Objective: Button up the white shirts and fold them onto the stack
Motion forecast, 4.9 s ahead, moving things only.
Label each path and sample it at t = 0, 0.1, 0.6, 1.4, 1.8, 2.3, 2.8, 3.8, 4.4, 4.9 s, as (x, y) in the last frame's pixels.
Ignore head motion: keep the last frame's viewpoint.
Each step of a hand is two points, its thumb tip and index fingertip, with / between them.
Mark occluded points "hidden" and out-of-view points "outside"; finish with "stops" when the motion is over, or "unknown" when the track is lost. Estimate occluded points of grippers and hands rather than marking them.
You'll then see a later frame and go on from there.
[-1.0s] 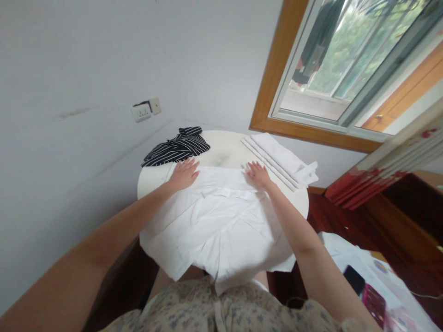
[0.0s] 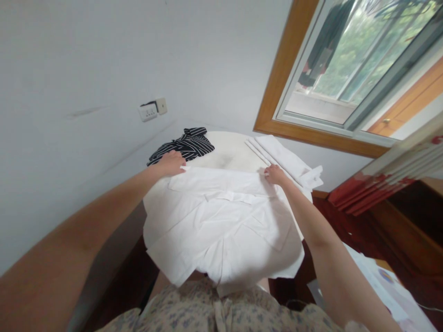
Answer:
white shirt: (224, 221) (224, 221) (223, 194) (224, 189) (225, 187) (227, 189) (226, 189) (223, 157) (226, 163) (227, 168)
left hand: (184, 171)/(183, 167) (183, 171)/(183, 167) (192, 135)/(192, 133) (212, 158)/(214, 151) (213, 162)/(215, 155) (168, 230)/(181, 211) (157, 218)/(172, 211) (189, 138)/(185, 136) (224, 158)/(223, 153) unknown
right hand: (267, 176)/(264, 173) (268, 176)/(265, 173) (274, 150)/(272, 149) (238, 163)/(237, 157) (244, 168)/(242, 159) (276, 232)/(268, 210) (291, 221)/(279, 212) (271, 148)/(270, 148) (231, 154)/(233, 152) (231, 160)/(235, 155)

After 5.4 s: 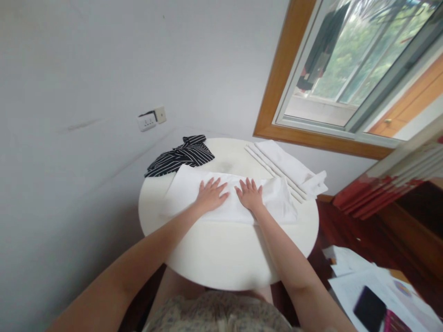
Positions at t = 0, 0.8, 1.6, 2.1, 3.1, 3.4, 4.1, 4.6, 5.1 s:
white shirt: (229, 197) (225, 207) (230, 207) (230, 207) (231, 207) (229, 208) (229, 208) (233, 208) (262, 204)
left hand: (229, 194)/(227, 184) (192, 187)/(194, 179) (236, 219)/(234, 203) unknown

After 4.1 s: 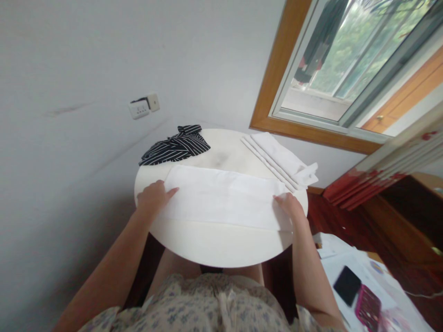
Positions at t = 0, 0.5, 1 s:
white shirt: (223, 196) (227, 196) (254, 192)
left hand: (176, 187)/(164, 187) (179, 184)/(171, 181) (207, 168)/(205, 168)
right hand: (276, 196)/(284, 198) (277, 194)/(282, 189) (309, 183)/(307, 183)

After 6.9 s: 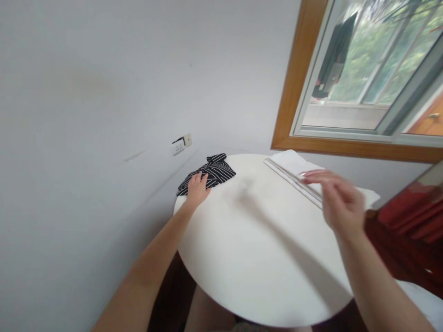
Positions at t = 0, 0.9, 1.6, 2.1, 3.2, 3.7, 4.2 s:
black shirt with white stripes: (210, 174) (237, 204) (241, 209) (242, 209) (251, 222) (247, 224) (245, 230)
left hand: (209, 186)/(207, 175) (277, 225)/(282, 214) (233, 191)/(236, 188) (229, 191)/(230, 189) (244, 222)/(238, 223) (241, 193)/(241, 194) (237, 200)/(241, 198)
right hand: (304, 189)/(292, 189) (270, 199)/(267, 193) (272, 202)/(268, 198) (278, 199)/(273, 198) (299, 192)/(297, 192) (287, 196)/(283, 192) (266, 209)/(268, 215)

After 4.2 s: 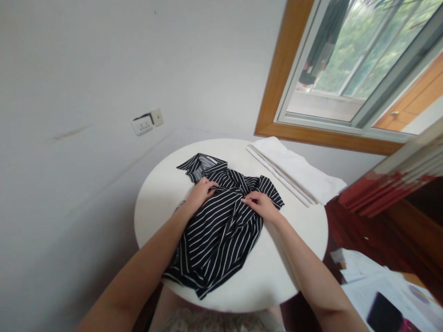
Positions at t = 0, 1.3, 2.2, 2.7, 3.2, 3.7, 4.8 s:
black shirt with white stripes: (220, 221) (224, 227) (224, 238) (221, 238) (225, 235) (226, 232) (262, 75)
left hand: (214, 190)/(218, 187) (218, 200)/(221, 205) (208, 184)/(204, 181) (204, 183)/(204, 178) (209, 182)/(203, 180) (212, 183)/(211, 178) unknown
right hand: (243, 200)/(245, 205) (275, 185)/(272, 188) (241, 199)/(250, 206) (225, 193)/(222, 191) (261, 188)/(262, 188) (262, 192)/(264, 189) unknown

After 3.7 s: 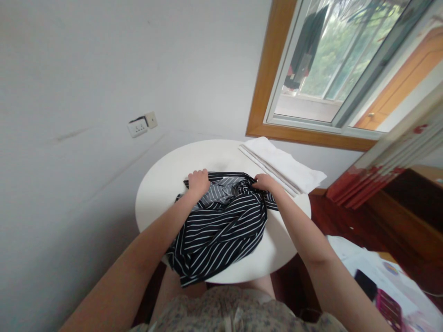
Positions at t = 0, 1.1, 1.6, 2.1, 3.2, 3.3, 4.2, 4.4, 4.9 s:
black shirt with white stripes: (221, 223) (244, 85) (244, 113) (244, 146) (228, 223) (228, 223) (227, 229) stops
right hand: (253, 186)/(254, 183) outside unknown

